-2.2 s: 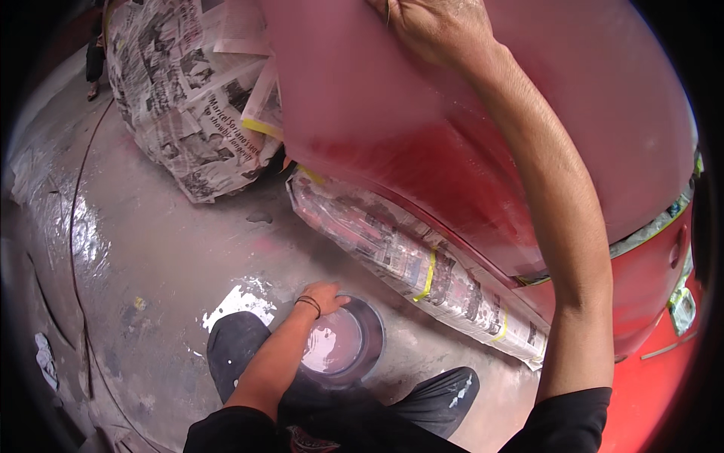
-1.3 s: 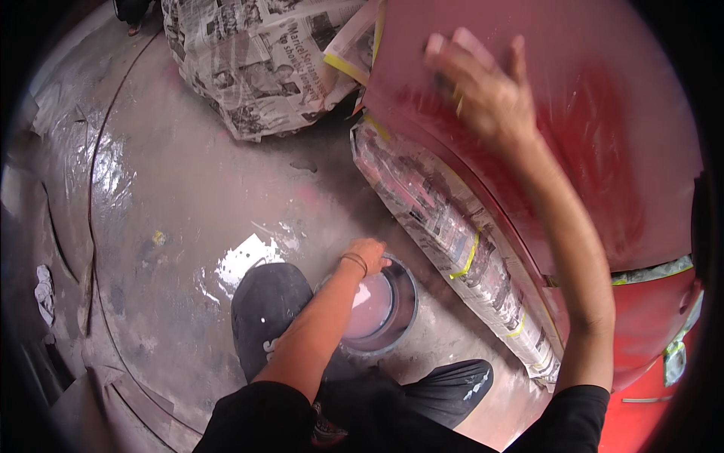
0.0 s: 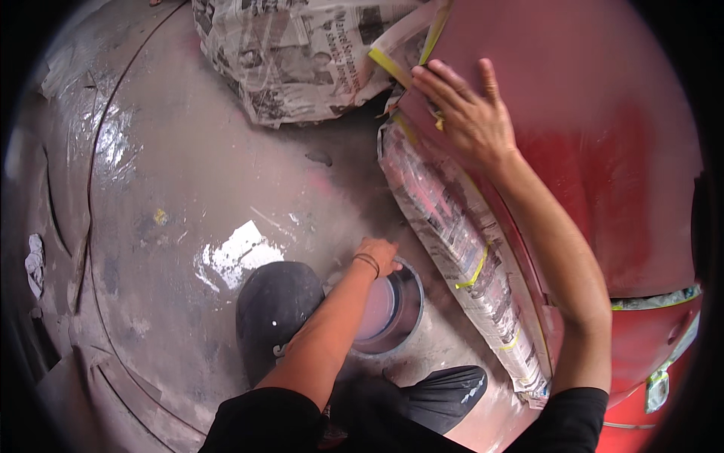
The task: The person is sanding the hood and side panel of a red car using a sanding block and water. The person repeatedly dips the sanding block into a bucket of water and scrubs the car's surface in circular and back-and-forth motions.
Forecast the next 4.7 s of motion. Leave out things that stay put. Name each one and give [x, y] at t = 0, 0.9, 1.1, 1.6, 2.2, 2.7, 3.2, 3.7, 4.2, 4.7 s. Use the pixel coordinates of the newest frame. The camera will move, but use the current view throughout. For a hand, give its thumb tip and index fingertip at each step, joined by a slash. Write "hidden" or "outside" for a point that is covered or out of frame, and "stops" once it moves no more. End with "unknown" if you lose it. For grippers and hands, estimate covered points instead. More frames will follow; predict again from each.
grey sanding block: [439, 111] outside [540, 44] [544, 0] [493, 243] [359, 284] [356, 281] [345, 280] [425, 293] [517, 320]
left hand: [398, 266]/[389, 251] [395, 269]/[386, 256] [397, 267]/[388, 257] [394, 263]/[390, 255] [373, 280]/[375, 270] [333, 306]/[324, 297] [371, 293]/[368, 293] [344, 281]/[334, 275] [420, 283]/[409, 276] [479, 265]/[459, 263]
right hand: [438, 115]/[415, 78] [544, 22]/outside [526, 44]/[526, 5] outside [490, 230]/[499, 209] [359, 283]/[361, 279] [327, 300]/[325, 291] [357, 275]/[356, 277] [445, 298]/[434, 299] [541, 292]/[518, 284]

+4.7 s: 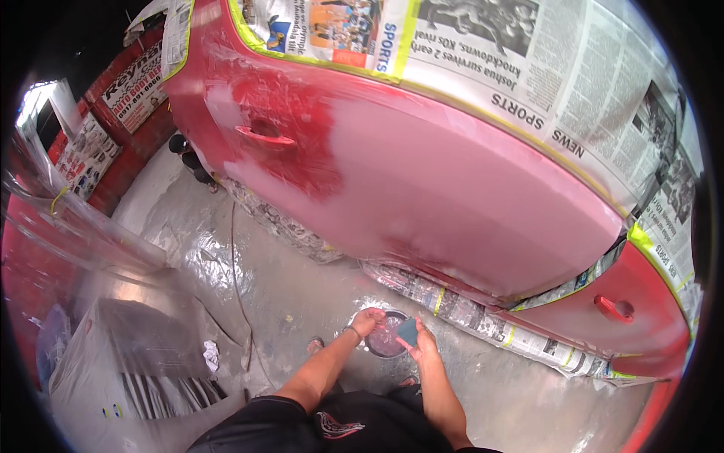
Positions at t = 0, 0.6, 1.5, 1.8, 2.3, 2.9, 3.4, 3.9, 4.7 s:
grey sanding block: [408, 332] [452, 129] [448, 127] [286, 84] [257, 60] [229, 16] outside [221, 7] [221, 4]
left hand: [385, 313]/[385, 312] [269, 270]/[272, 274] [217, 327]/[220, 330] [223, 314]/[227, 317] [245, 334]/[245, 335] [251, 294]/[251, 299] [250, 308]/[251, 308] [252, 303]/[253, 303] [241, 209]/[248, 206]
right hand: [420, 317]/[414, 315] [413, 128]/[461, 123] [401, 127]/[427, 101] [281, 116]/[275, 87] [253, 83]/[247, 61] [233, 35]/[229, 18] [229, 15]/outside [224, 29]/[222, 11] [223, 30]/[225, 9]

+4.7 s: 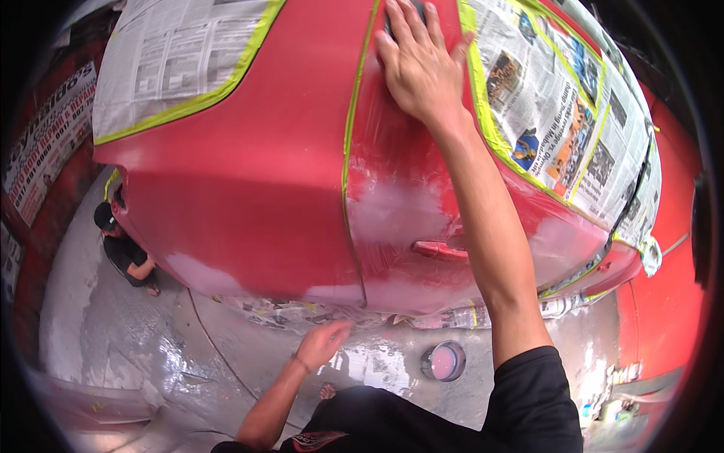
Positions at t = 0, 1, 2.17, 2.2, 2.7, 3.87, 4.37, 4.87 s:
grey sanding block: [405, 16] [471, 163] [428, 182] [436, 196] [374, 185] [383, 191] [391, 182] [384, 199]
left hand: [346, 335]/[347, 327] [431, 51]/[448, 29] [451, 45]/[469, 28] [454, 45]/[471, 28] [457, 42]/[465, 28] [439, 47]/[448, 20] unknown
right hand: [380, 61]/[393, 24] [457, 185]/[473, 156] [412, 207]/[409, 169] [417, 216]/[414, 179] [367, 207]/[371, 170] [389, 233]/[371, 202] [380, 217]/[377, 178] [347, 205]/[386, 179]

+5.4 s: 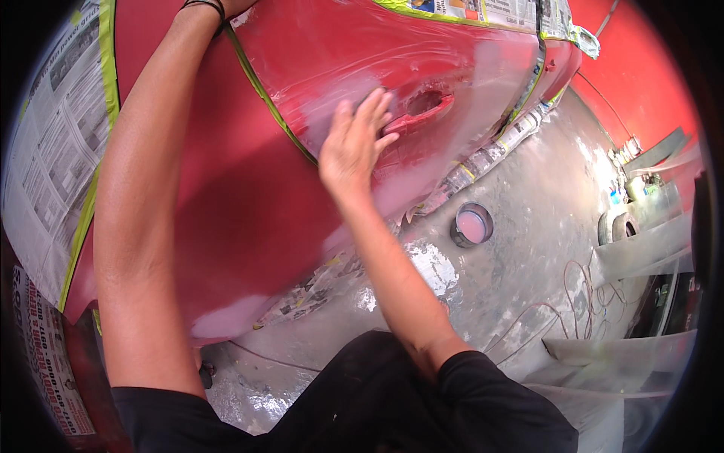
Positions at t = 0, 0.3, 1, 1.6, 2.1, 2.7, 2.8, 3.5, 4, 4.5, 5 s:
grey sanding block: [368, 117] [368, 117] [464, 68] [421, 65] [443, 61] [445, 73] [448, 95] [431, 132] [497, 311] [498, 349] [486, 280]
left hand: outside outside outside outside outside outside outside outside [375, 329]/[379, 327] [377, 342]/[380, 339] [520, 354]/[538, 304]
right hand: [341, 105]/[381, 95] [334, 119]/[374, 107] [449, 59]/[466, 55] [409, 73]/[420, 48] [433, 76]/[435, 52] [440, 100]/[435, 76] [439, 113]/[437, 91] [423, 143]/[428, 121] [498, 307]/[496, 303] [498, 337]/[496, 339] [490, 272]/[484, 267]

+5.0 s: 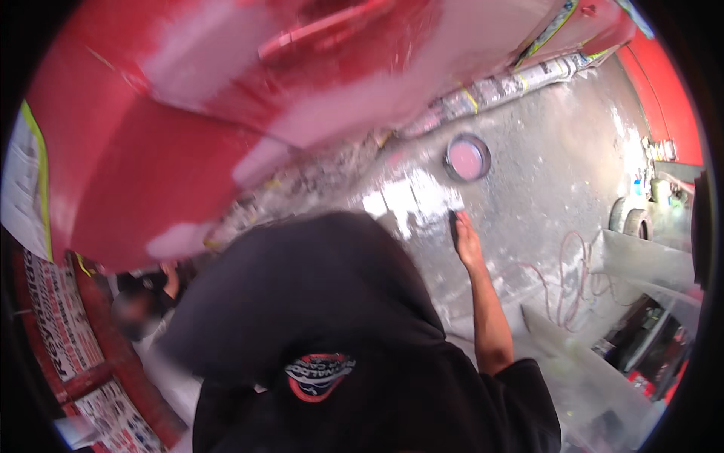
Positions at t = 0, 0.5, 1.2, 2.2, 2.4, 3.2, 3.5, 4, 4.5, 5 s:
grey sanding block: [456, 229] [446, 229] hidden [196, 69] [232, 103] [261, 74] [200, 43] [293, 48] [369, 25] [231, 47]
left hand: [256, 409]/[341, 362] outside/[417, 449] [273, 432]/[323, 434] unknown
right hand: [461, 222]/[459, 214] [453, 217]/[449, 209] [346, 55]/[378, 39] [195, 108]/[188, 71] [227, 120]/[222, 85] [243, 89]/[269, 51] [191, 80]/[212, 33] [269, 51]/[318, 35] [345, 24]/[389, 17] [203, 62]/[251, 28]

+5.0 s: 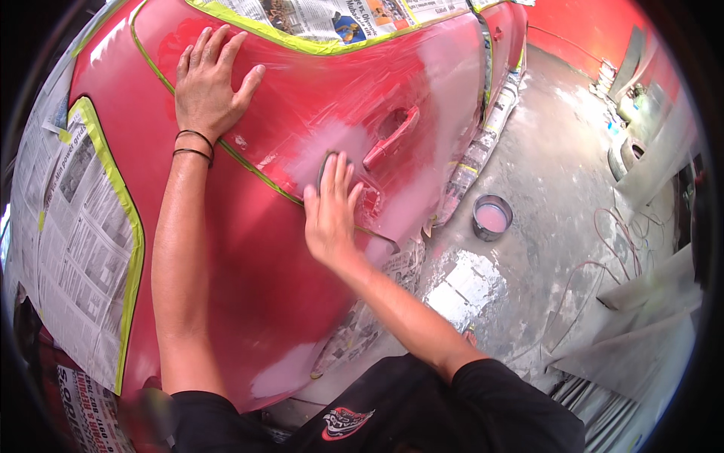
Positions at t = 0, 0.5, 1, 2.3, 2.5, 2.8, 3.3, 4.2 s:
grey sanding block: [330, 170] [349, 135] [358, 102] [407, 56] [334, 122] [387, 99] [423, 143] [394, 162]
left hand: [255, 65]/[241, 32] [258, 60]/[240, 29] [263, 58]/[245, 29] [246, 67]/[241, 36] [237, 78]/[234, 45] [237, 74]/[234, 40] [355, 126]/[372, 98] [359, 120]/[377, 94]
right hand: [310, 184]/[339, 154] [331, 149]/[357, 126] [345, 129]/[346, 98] [387, 65]/[395, 50] [336, 135]/[335, 102] [375, 97]/[391, 86] [414, 148]/[416, 125] [383, 177]/[380, 167]

